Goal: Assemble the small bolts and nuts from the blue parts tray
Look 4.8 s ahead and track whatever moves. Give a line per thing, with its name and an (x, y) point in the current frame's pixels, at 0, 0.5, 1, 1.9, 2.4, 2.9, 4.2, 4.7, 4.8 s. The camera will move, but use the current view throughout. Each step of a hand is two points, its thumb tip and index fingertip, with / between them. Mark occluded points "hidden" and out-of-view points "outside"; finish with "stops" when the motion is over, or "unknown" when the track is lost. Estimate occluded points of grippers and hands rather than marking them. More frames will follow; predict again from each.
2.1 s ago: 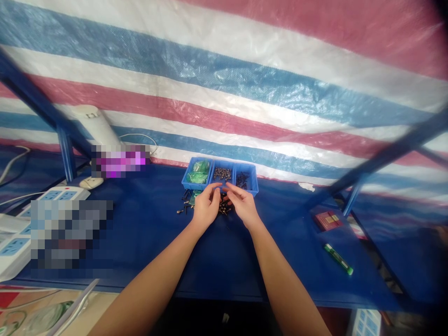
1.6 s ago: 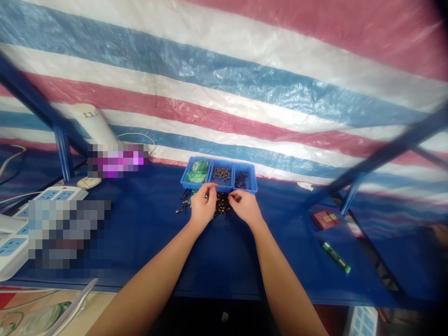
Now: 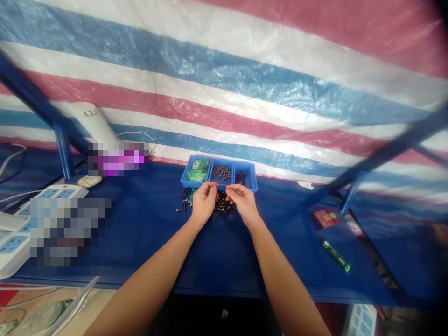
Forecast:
left hand: (215, 187)/(219, 187) (224, 191)/(225, 190) stops

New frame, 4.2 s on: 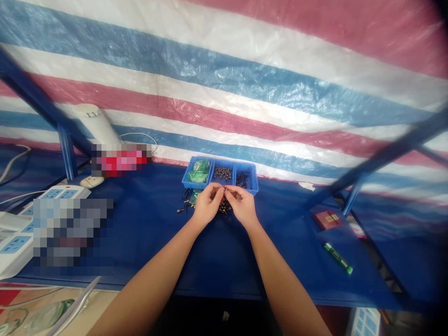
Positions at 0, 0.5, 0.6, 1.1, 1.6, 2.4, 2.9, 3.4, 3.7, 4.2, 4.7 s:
small black bolt: hidden hidden hidden hidden hidden hidden (215, 205) (229, 190) (228, 190) stops
left hand: (223, 190)/(223, 191) (223, 191)/(223, 190) (223, 191)/(223, 190) (222, 190)/(223, 190) (220, 189)/(221, 196) (211, 186)/(214, 193) (211, 186)/(214, 192) (228, 196)/(229, 191) (227, 194)/(228, 193) (222, 191)/(223, 196) (224, 192)/(225, 193)
right hand: (227, 192)/(225, 188) (227, 192)/(225, 188) (226, 193)/(224, 188) (227, 192)/(225, 187) (226, 193)/(224, 190) (210, 219)/(211, 216) (215, 208)/(212, 206) (232, 190)/(230, 189) (231, 190)/(230, 192) (226, 194)/(224, 191) (228, 193)/(226, 189)

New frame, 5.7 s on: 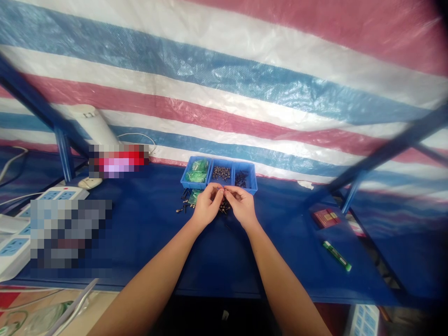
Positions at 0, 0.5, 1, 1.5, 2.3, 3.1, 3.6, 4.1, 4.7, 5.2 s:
right hand: (226, 192)/(225, 188) (227, 192)/(225, 188) (226, 193)/(223, 190) (225, 194)/(223, 189) (226, 192)/(224, 188) (225, 194)/(224, 189) (225, 193)/(225, 189) (225, 194)/(224, 189) (228, 190)/(227, 186) (225, 202)/(222, 200)

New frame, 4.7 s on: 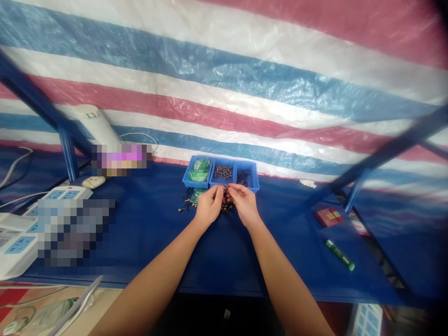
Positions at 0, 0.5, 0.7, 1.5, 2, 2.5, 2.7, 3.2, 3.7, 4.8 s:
small black bolt: hidden hidden hidden (225, 207) (228, 195) (226, 188) stops
right hand: (230, 189)/(229, 185) (226, 201)/(224, 199) (227, 211)/(229, 209) (232, 211)/(226, 212) (230, 197)/(230, 196) (228, 193)/(227, 187) stops

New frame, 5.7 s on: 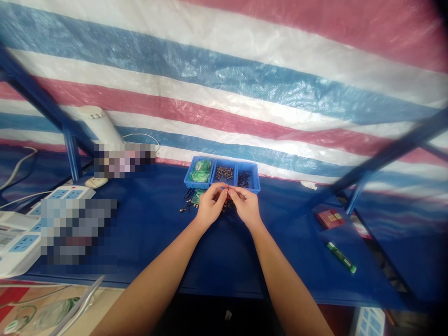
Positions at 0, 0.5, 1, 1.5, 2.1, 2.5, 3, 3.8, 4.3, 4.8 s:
left hand: (227, 193)/(227, 187) (226, 192)/(227, 189) (224, 190)/(226, 195) (225, 191)/(226, 193) (224, 190)/(225, 193) (226, 192)/(226, 191) (220, 188)/(220, 199) stops
right hand: (231, 191)/(228, 187) (231, 192)/(229, 187) (229, 193)/(227, 188) (229, 193)/(228, 187) (229, 193)/(227, 188) (230, 192)/(228, 187) (229, 193)/(231, 178) (234, 199)/(232, 198) stops

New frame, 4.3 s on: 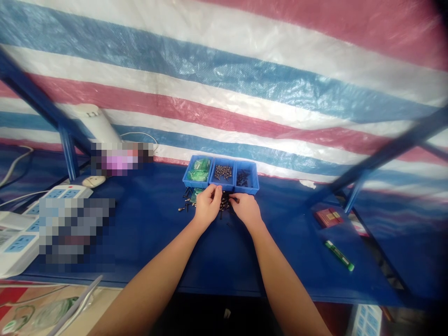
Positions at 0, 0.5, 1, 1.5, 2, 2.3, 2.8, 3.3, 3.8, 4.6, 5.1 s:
left hand: (221, 189)/(220, 199) (221, 189)/(220, 199) (221, 189)/(220, 198) (221, 189)/(220, 199) (220, 189)/(221, 195) (225, 191)/(228, 188) (225, 191)/(226, 193) (224, 190)/(224, 188) (222, 189)/(223, 192) (224, 190)/(224, 189) (223, 189)/(223, 193)
right hand: (232, 199)/(230, 196) (232, 200)/(228, 197) (232, 201)/(228, 197) (233, 199)/(230, 197) (230, 193)/(227, 193) (232, 189)/(229, 187) (230, 189)/(227, 187) (229, 190)/(226, 188) (226, 192)/(224, 188) stops

